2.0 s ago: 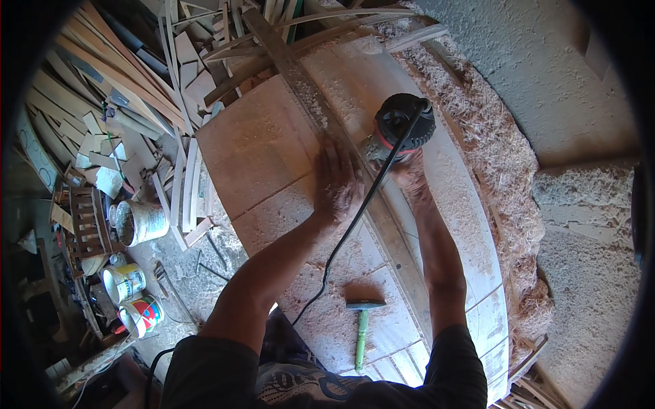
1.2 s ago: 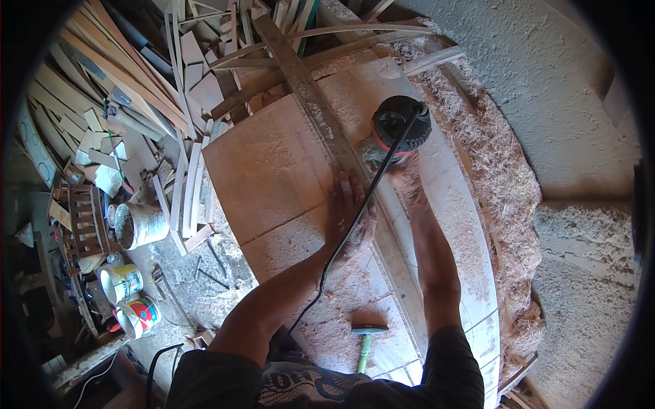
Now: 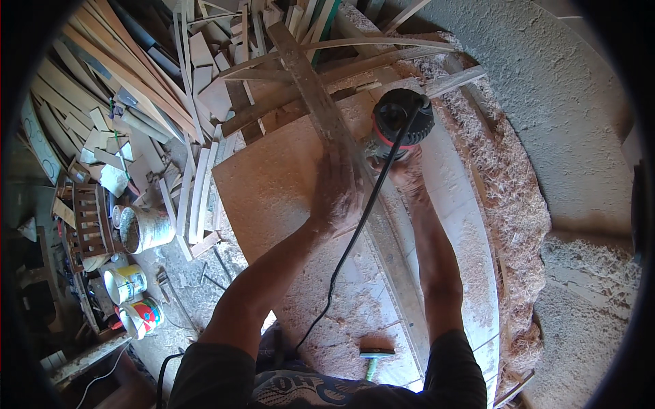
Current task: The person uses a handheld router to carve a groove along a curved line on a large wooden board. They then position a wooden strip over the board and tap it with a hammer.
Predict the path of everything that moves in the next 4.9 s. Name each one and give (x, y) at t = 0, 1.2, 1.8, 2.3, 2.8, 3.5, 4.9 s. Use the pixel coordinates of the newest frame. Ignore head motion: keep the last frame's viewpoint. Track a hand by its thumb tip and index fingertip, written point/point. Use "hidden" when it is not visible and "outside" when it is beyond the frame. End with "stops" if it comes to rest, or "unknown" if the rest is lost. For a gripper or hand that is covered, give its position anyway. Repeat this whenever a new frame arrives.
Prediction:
black and red handheld router: (397, 127) (375, 89) (366, 73) (362, 68) (357, 62) (395, 109) (459, 299)
left hand: (363, 184)/(350, 153) (359, 186)/(348, 159) (364, 190)/(350, 153) (363, 187)/(351, 151) (365, 189)/(347, 151) (360, 181)/(344, 149) (381, 228)/(364, 190)
right hand: (370, 164)/(386, 127) (353, 130)/(368, 88) (347, 115)/(360, 76) (342, 107)/(359, 70) (338, 102)/(354, 65) (365, 151)/(381, 112) (452, 323)/(450, 282)

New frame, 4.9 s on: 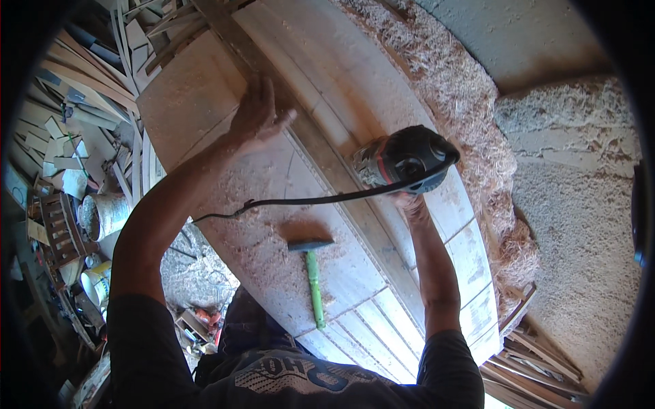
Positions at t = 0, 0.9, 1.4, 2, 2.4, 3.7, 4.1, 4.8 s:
black and red handheld router: (399, 164) (438, 241) (446, 262) (451, 272) (450, 246) (370, 342) stops
long wooden guide strip: (366, 223) (366, 223) (366, 223) (366, 223) (366, 223) (366, 223) (356, 208) (345, 209)
left hand: (288, 107)/(264, 75) (300, 131)/(271, 89) (297, 129)/(269, 88) (299, 130)/(272, 89) (321, 142)/(311, 105) (327, 148)/(305, 118) (331, 130)/(282, 99) (324, 128)/(281, 101)
right hand: (399, 193)/(382, 148) (452, 239)/(433, 214) (453, 257)/(436, 228) (444, 282)/(438, 240) (424, 280)/(445, 239) (368, 363)/(383, 347) (372, 362)/(383, 345) (379, 356)/(392, 333)

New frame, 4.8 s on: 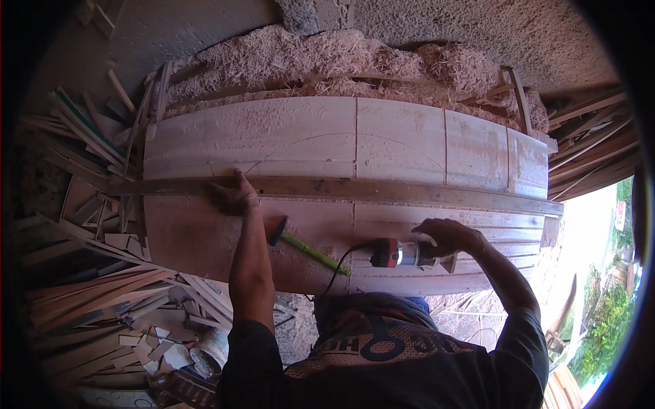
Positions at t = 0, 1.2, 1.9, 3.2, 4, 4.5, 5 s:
long wooden guide strip: (321, 187) (308, 187) (318, 186) (309, 188) (288, 187) (283, 187) (296, 188)
green-handled hammer: (306, 248) (306, 248) (310, 243) (360, 166) (287, 162) (160, 192) (157, 192)
left hand: (237, 170)/(205, 185) (219, 174)/(207, 182) (232, 180)/(212, 190) (223, 174)/(204, 187) (201, 177)/(190, 191) (213, 179)/(195, 193) (215, 179)/(199, 190)
right hand: (425, 256)/(416, 229) (406, 194)/(400, 188) (308, 253)/(309, 242) (370, 174)/(357, 163) (291, 178)/(287, 149) (160, 195)/(160, 190) (161, 192)/(156, 181)

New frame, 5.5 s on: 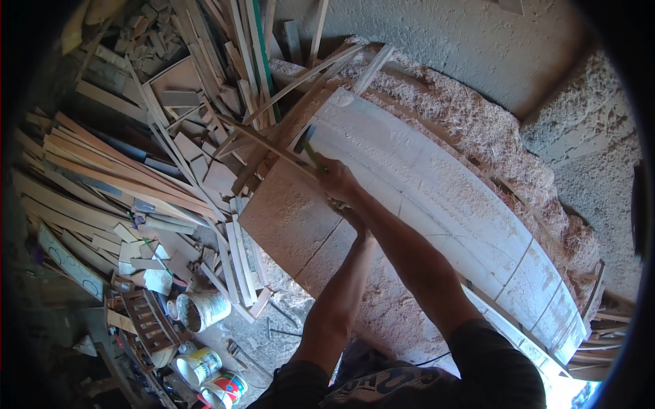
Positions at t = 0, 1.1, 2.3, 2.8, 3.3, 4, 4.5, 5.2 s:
long wooden guide strip: (461, 280) (453, 272) (478, 283) (462, 270) (473, 275) stops
green-handled hammer: (315, 162) (417, 292) (423, 297) stops
left hand: (365, 199)/(343, 194) (346, 175)/(316, 176) (400, 158)/(365, 143) (356, 175)/(317, 163) (370, 191)/(338, 174) (361, 173)/(323, 166) stops
right hand: (317, 170)/(314, 154) (431, 308)/(432, 292) (491, 304)/(501, 292) (497, 310)/(509, 294) (503, 320)/(518, 304) (501, 314)/(515, 297) stops

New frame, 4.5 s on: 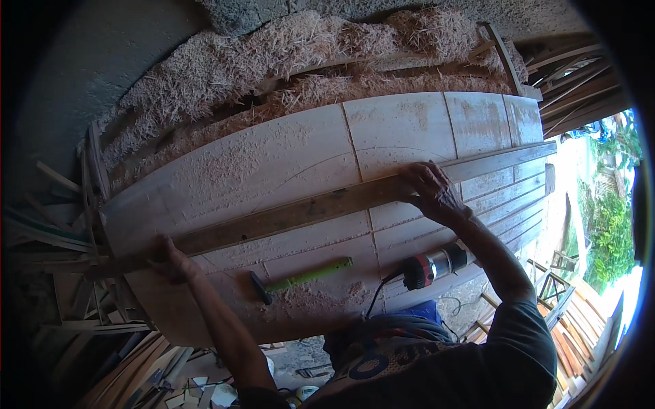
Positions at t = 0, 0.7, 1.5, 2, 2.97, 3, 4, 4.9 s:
long wooden guide strip: (319, 208) (326, 206) (330, 204) (327, 206) (316, 210) (316, 210) (315, 194) (321, 186)
green-handled hammer: (297, 279) (297, 279) (297, 279) (297, 279) (297, 279) (297, 279) (304, 274) (357, 211)
left hand: (164, 234)/(146, 256) (169, 232)/(149, 259) (172, 234)/(153, 255) (171, 240)/(151, 260) (162, 236)/(146, 255) (162, 236)/(145, 255) (272, 174)/(249, 152) (269, 172)/(248, 149)
right hand: (405, 199)/(405, 171) (413, 196)/(406, 168) (416, 196)/(407, 167) (413, 195)/(405, 169) (409, 194)/(404, 173) (409, 195)/(403, 173) (310, 278)/(297, 266) (372, 241)/(370, 210)

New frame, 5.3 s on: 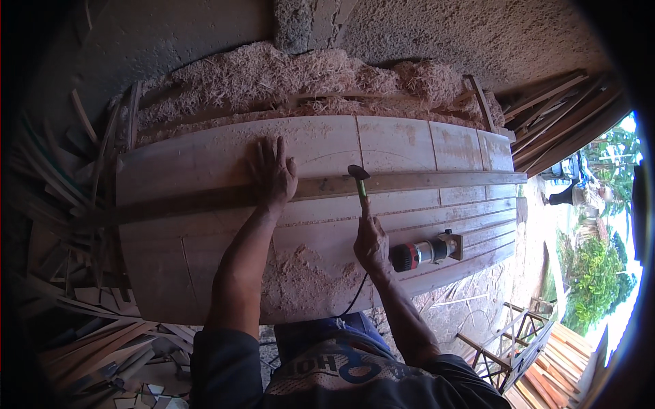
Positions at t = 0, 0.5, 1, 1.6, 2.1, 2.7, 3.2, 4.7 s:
long wooden guide strip: (324, 187) (324, 187) (317, 200) (298, 198) (294, 197) (298, 196) (272, 194) (336, 175)
green-handled hammer: (362, 191) (332, 205) (276, 229) (284, 234) (282, 233) (284, 230) (137, 214) (220, 254)
left hand: (290, 161)/(279, 139) (263, 167)/(250, 145) (123, 222)/(114, 234) (120, 220)/(111, 232) (121, 222)/(112, 233) (127, 224)/(116, 234) (133, 213)/(120, 224) (216, 209)/(193, 193)
right hand: (362, 225)/(367, 194) (331, 230)/(338, 206) (274, 253)/(282, 231) (279, 256)/(289, 239) (279, 256)/(288, 237) (283, 255)/(291, 236) (161, 231)/(145, 212) (242, 278)/(236, 261)

